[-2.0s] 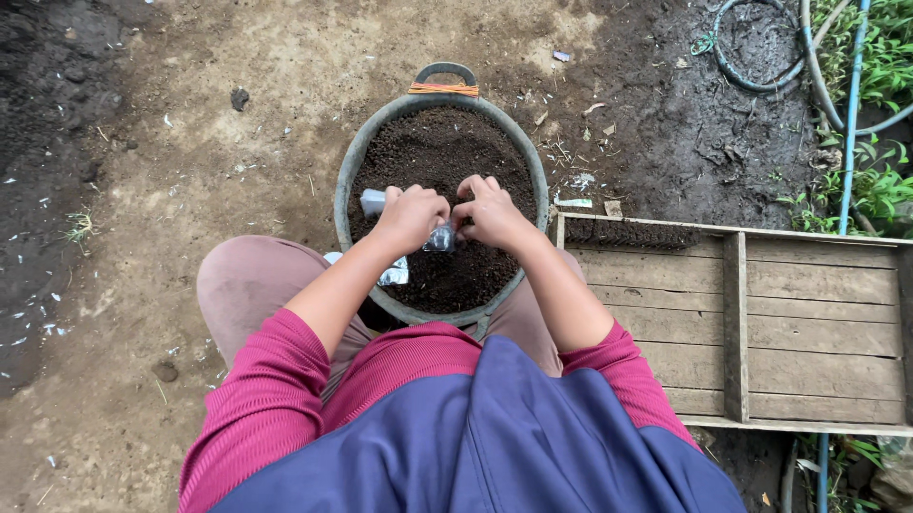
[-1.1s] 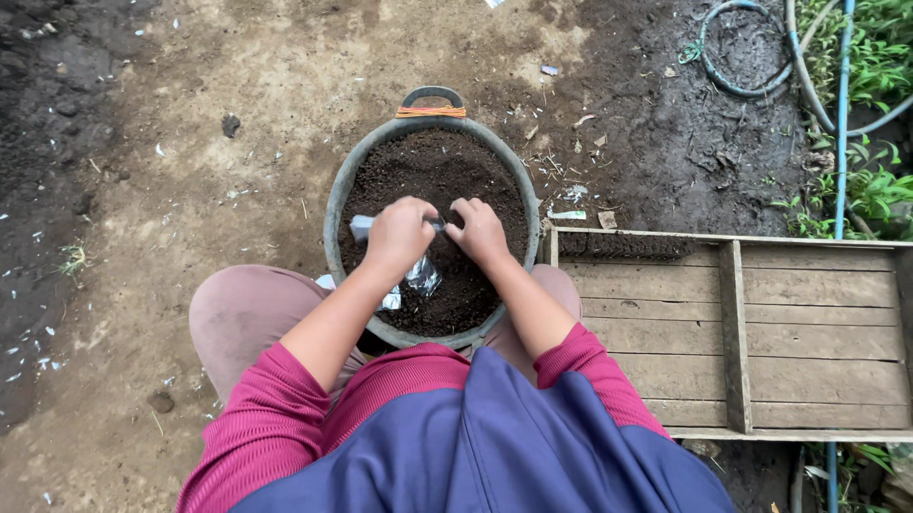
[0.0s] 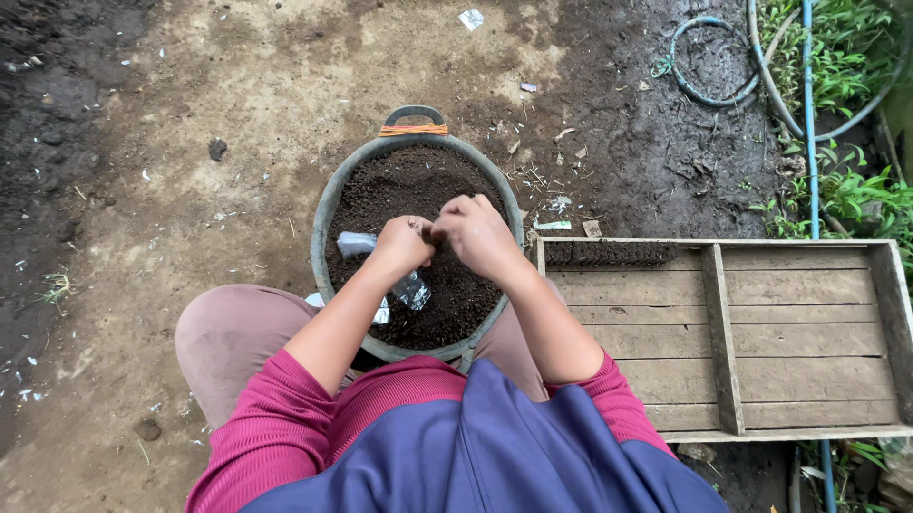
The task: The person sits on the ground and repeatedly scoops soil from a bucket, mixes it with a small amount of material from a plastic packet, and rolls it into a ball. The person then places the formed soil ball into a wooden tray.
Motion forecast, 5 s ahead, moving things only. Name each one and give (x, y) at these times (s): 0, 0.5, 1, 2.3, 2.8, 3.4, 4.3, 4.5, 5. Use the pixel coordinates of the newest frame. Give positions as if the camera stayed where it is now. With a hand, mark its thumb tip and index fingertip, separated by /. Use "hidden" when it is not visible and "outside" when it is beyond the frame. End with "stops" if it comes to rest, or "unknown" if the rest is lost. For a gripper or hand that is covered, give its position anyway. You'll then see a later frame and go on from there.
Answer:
small clear plastic seedling bag: (428, 237) (417, 240) (436, 244) (678, 256) (683, 249) stops
clear plastic seedling bag sleeve: (412, 292) (412, 292) (412, 292) (412, 292) (416, 288) (413, 284) (433, 277) stops
left hand: (424, 248)/(428, 249) (421, 259)/(423, 236) (440, 263)/(442, 241) (612, 258)/(622, 240) (414, 270)/(413, 258) (400, 285)/(395, 286) (434, 254)/(425, 236) (441, 240)/(438, 226) (446, 250)/(439, 251)
right hand: (447, 235)/(437, 231) (438, 241)/(447, 227) (456, 172)/(446, 192) (686, 255)/(686, 251) (645, 218)/(657, 209) (414, 277)/(417, 269) (445, 249)/(443, 246) (450, 237)/(448, 244) (451, 264)/(454, 256)

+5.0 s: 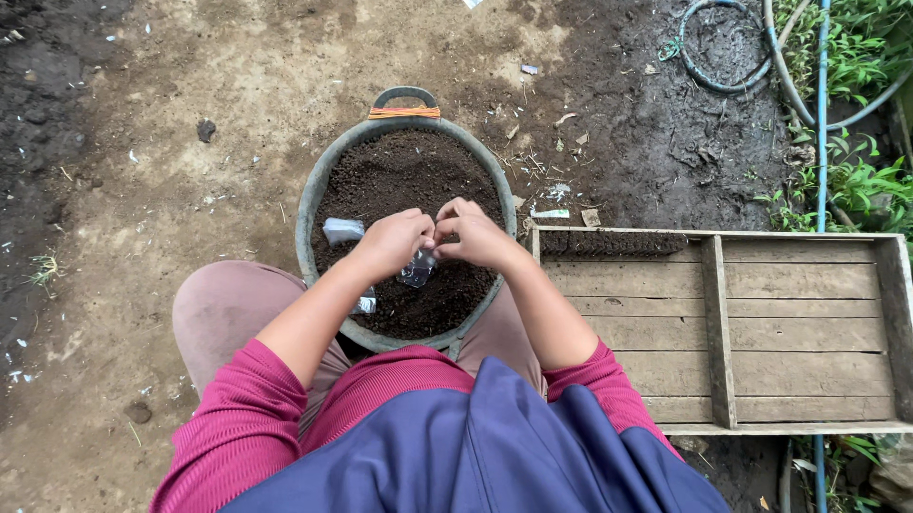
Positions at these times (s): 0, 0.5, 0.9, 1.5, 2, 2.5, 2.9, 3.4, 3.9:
small clear plastic seedling bag: hidden (422, 237) (441, 229) (449, 228) (447, 221) (418, 224) (444, 223) (572, 229) (717, 246)
left hand: (432, 243)/(424, 244) (403, 229)/(414, 238) (424, 232)/(434, 227) (449, 247)/(443, 239) (431, 230)/(443, 215) (423, 241)/(421, 233) (446, 242)/(445, 226) (543, 246)/(540, 220) (650, 274)/(661, 250)
right hand: (436, 257)/(440, 249) (439, 244)/(433, 234) (453, 227)/(459, 223) (458, 169)/(448, 199) (457, 236)/(447, 221) (438, 233)/(433, 214) (445, 178)/(434, 189) (560, 240)/(562, 223) (712, 252)/(717, 245)

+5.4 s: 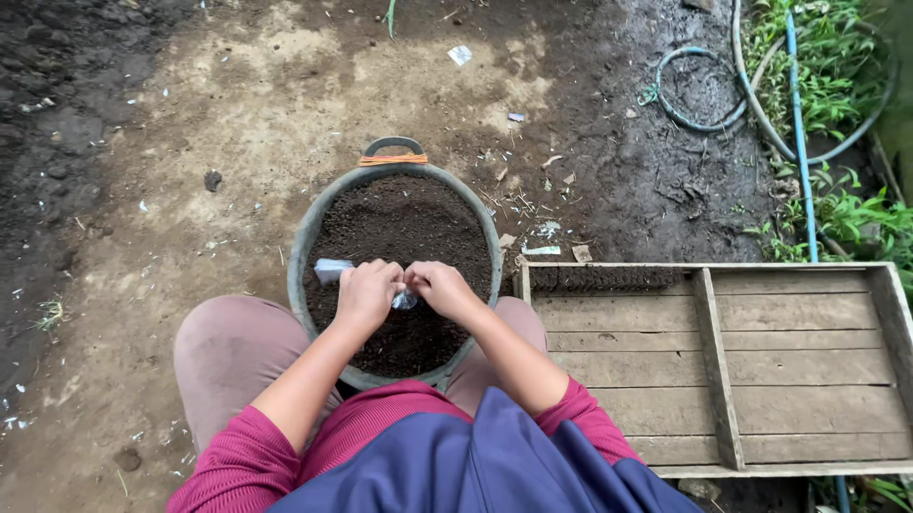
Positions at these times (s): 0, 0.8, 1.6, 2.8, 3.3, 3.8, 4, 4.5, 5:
clear plastic seedling bag sleeve: (404, 296) (377, 267) (397, 267) (710, 278) (687, 278) stops
clear plastic seedling bag sleeve: (343, 343) (343, 343) (343, 343) hidden hidden hidden hidden (389, 298) (400, 299)
left hand: (400, 284)/(397, 283) (366, 270)/(375, 265) (403, 282)/(400, 284) (607, 309)/(617, 297) (495, 292)/(504, 289) (379, 315)/(366, 308) (384, 291)/(381, 284) (376, 304)/(372, 304) (391, 296)/(384, 286)
right hand: (412, 287)/(408, 285) (385, 282)/(388, 262) (387, 237)/(382, 247) (703, 284)/(712, 281) (689, 273)/(689, 271) (565, 261)/(561, 253) (478, 271)/(472, 261) (404, 297)/(403, 278) (407, 279)/(408, 280)

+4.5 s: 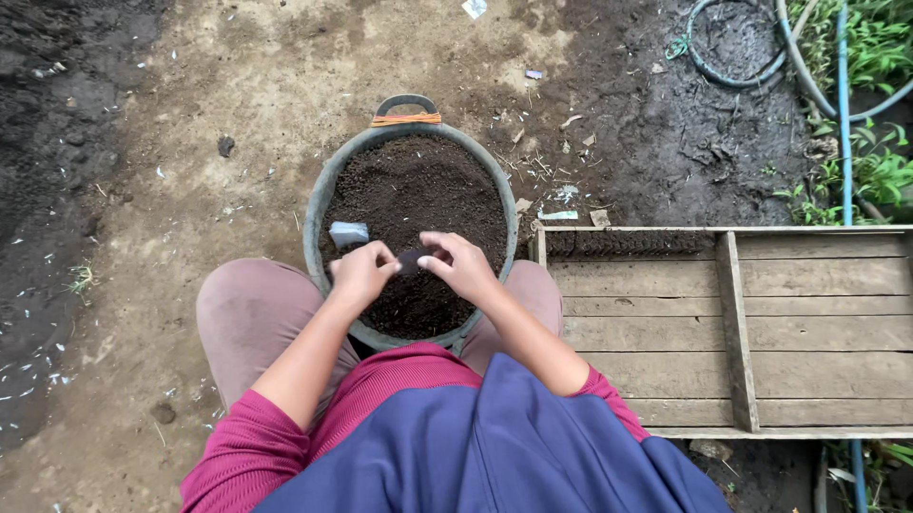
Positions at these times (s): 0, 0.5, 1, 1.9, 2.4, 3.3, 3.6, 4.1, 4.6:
clear plastic seedling bag sleeve: (409, 262) (421, 263) (409, 287) (406, 285) (412, 292) (406, 297) (406, 297) (406, 297) hidden
small clear plastic seedling bag: hidden hidden hidden hidden (426, 261) (437, 248) (432, 241) (440, 235) (696, 248)
left hand: (396, 269)/(391, 268) (410, 260)/(403, 250) (417, 246)/(417, 232) (426, 257)/(418, 253) (418, 250)/(421, 256) (434, 258)/(429, 255) (438, 255)/(434, 251) (421, 245)/(422, 220) (626, 276)/(634, 251)
right hand: (424, 262)/(423, 242) (426, 244)/(427, 245) (424, 240)/(422, 240) (431, 261)/(428, 259) (436, 266)/(433, 259) (442, 180)/(434, 203) (424, 199)/(420, 218) (436, 246)/(435, 220) (682, 251)/(687, 243)

